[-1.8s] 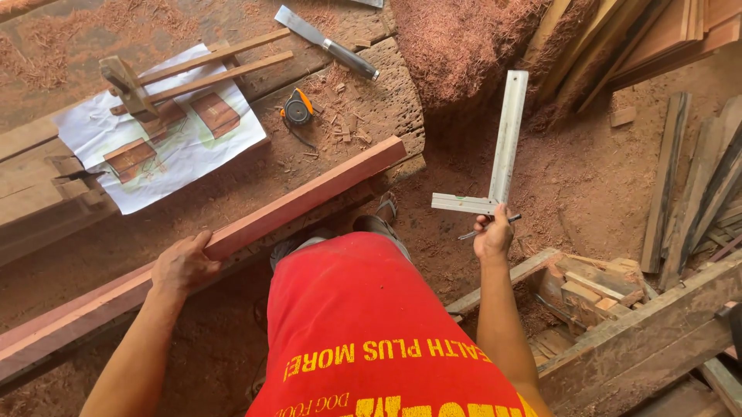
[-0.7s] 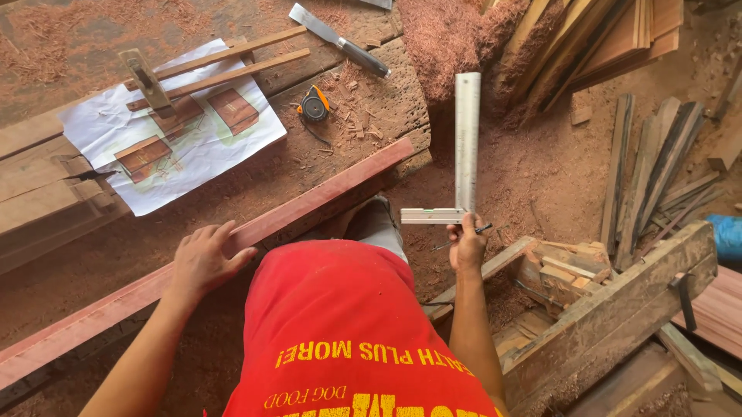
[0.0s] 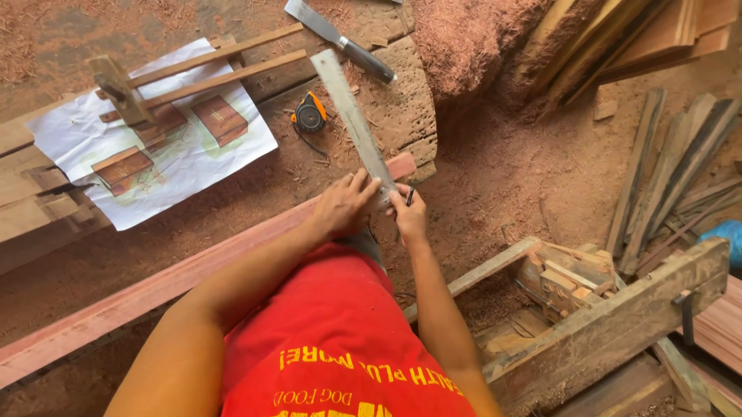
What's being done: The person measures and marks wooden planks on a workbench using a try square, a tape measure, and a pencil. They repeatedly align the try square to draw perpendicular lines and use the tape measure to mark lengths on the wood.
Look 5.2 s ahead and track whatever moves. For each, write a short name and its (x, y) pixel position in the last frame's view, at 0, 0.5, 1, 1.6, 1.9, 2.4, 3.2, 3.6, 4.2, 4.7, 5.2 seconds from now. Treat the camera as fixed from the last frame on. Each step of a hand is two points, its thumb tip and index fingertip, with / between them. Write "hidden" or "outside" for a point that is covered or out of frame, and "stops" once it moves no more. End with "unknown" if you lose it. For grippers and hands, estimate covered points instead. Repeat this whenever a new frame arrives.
metal try square: (362, 139) (364, 136) (362, 136) (362, 135) (361, 136) (361, 132) (365, 131) (365, 132) (434, 149) (472, 181) (469, 186)
silver and black pen: (408, 202) (410, 204) (410, 204) (412, 204) (410, 205) (427, 174) (434, 191) (438, 209) (451, 218) (461, 252) (456, 258)
long reddish wooden plank: (215, 262) (215, 262) (215, 262) (215, 262) (215, 262) (215, 262) (215, 262) (215, 262) (215, 262) (212, 257) (225, 235)
left hand: (369, 213)/(377, 176) (371, 207)/(379, 170) (370, 204)/(382, 164) (371, 205)/(384, 165) (371, 207)/(384, 166) (370, 208)/(382, 168) (371, 208)/(384, 168) (370, 211)/(383, 170) (296, 224)/(280, 175) (206, 275)/(183, 257) (197, 275)/(189, 238)
right hand: (392, 190)/(391, 185) (395, 192)/(394, 186) (396, 193)/(395, 185) (396, 193)/(394, 184) (396, 194)/(394, 186) (428, 169)/(419, 166) (425, 177)/(421, 176) (430, 194)/(426, 202) (439, 205)/(435, 204) (465, 231)/(460, 228) (460, 239)/(454, 234)

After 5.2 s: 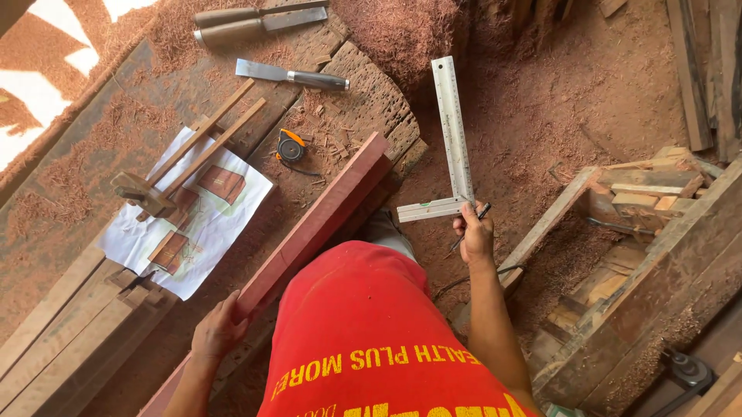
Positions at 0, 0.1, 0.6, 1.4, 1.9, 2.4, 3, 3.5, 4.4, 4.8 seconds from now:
metal try square: (456, 151) (456, 152) (385, 150) (344, 150) stops
silver and black pen: (473, 222) (475, 224) (433, 202) (410, 191) (415, 191) (415, 191) (415, 190) (436, 171) (397, 161) (422, 186)
left hand: (253, 319)/(236, 290) (251, 320)/(240, 296) (268, 301)/(249, 283) (375, 206)/(369, 169) (374, 204)/(369, 166) (373, 206)/(366, 166) (373, 206)/(366, 166) (374, 206)/(368, 171) stops
right hand: (468, 203)/(462, 201) (469, 204)/(462, 203) (417, 196)/(412, 193) (392, 186)/(389, 180) (396, 189)/(393, 184) (395, 190)/(394, 183) (394, 189)/(393, 181) (449, 155)/(425, 162) (389, 153)/(385, 152) (412, 182)/(409, 182)

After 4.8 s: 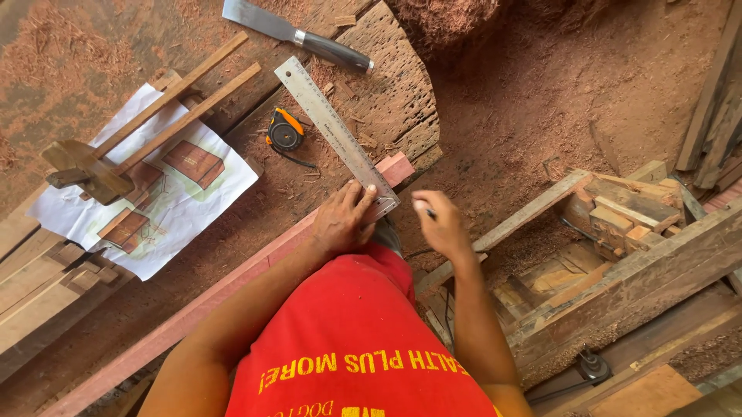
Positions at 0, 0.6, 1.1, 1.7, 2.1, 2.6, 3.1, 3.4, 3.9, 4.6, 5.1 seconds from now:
metal try square: (345, 146) (541, 168) (497, 178) (493, 191) (492, 185) (476, 187) (463, 180) (401, 157) (355, 153) stops
silver and black pen: (427, 211) (524, 253) (487, 257) (486, 265) (487, 266) (485, 260) (480, 251) (444, 223) (405, 200) (411, 201) (420, 210)
long reddish wooden plank: (230, 290) (229, 293) (239, 288) (242, 275) (255, 274) (262, 278) (254, 284) (280, 302) stops
left hand: (371, 229)/(373, 188) (222, 307)/(215, 281) (222, 309)/(214, 285) (209, 310)/(184, 300) (206, 329)/(196, 313) (215, 328)/(193, 307) (212, 329)/(196, 307) (253, 278)/(236, 253) (386, 232)/(387, 184) stops
right hand: (417, 205)/(413, 201) (517, 230)/(510, 226) (489, 237)/(481, 232) (486, 243)/(476, 238) (487, 246)/(477, 240) (475, 245)/(467, 234) (464, 242)/(457, 229) (426, 216)/(418, 206) (390, 196)/(384, 191) (395, 198)/(386, 192) (409, 202)/(404, 191)

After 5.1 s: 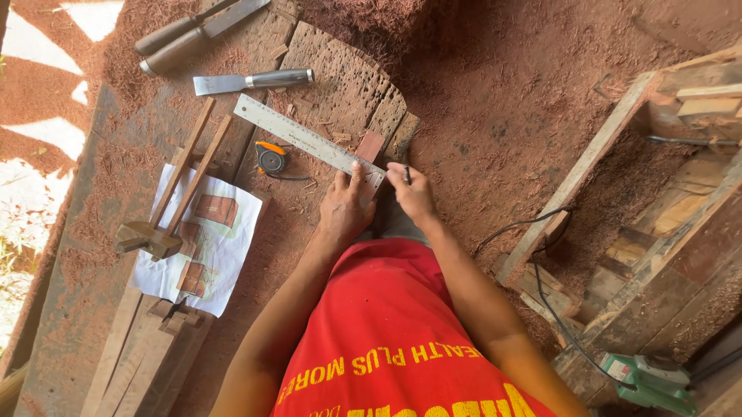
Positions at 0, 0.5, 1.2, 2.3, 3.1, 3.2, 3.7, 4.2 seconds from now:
metal try square: (319, 147) (319, 150) (319, 146) (319, 145) (479, 68) (529, 41) (487, 57) (479, 89)
silver and black pen: (407, 176) (433, 162) (398, 147) (394, 171) (546, 116) (564, 105) (529, 127) (527, 121)
long reddish wooden plank: (370, 148) (370, 148) (370, 148) (370, 148) (370, 148) (370, 148) (282, 330) (294, 331)
left hand: (371, 204)/(357, 162) (373, 204)/(359, 164) (363, 199)/(354, 159) (361, 196)/(352, 160) (221, 349)/(214, 376) (225, 363)/(245, 395) (246, 377)/(246, 376) (243, 384)/(261, 373)
right hand: (390, 172)/(387, 166) (438, 145)/(422, 155) (391, 150)/(385, 140) (392, 172)/(385, 166) (518, 108)/(500, 111) (541, 94)/(527, 87) (531, 90)/(512, 85) (529, 85)/(500, 97)

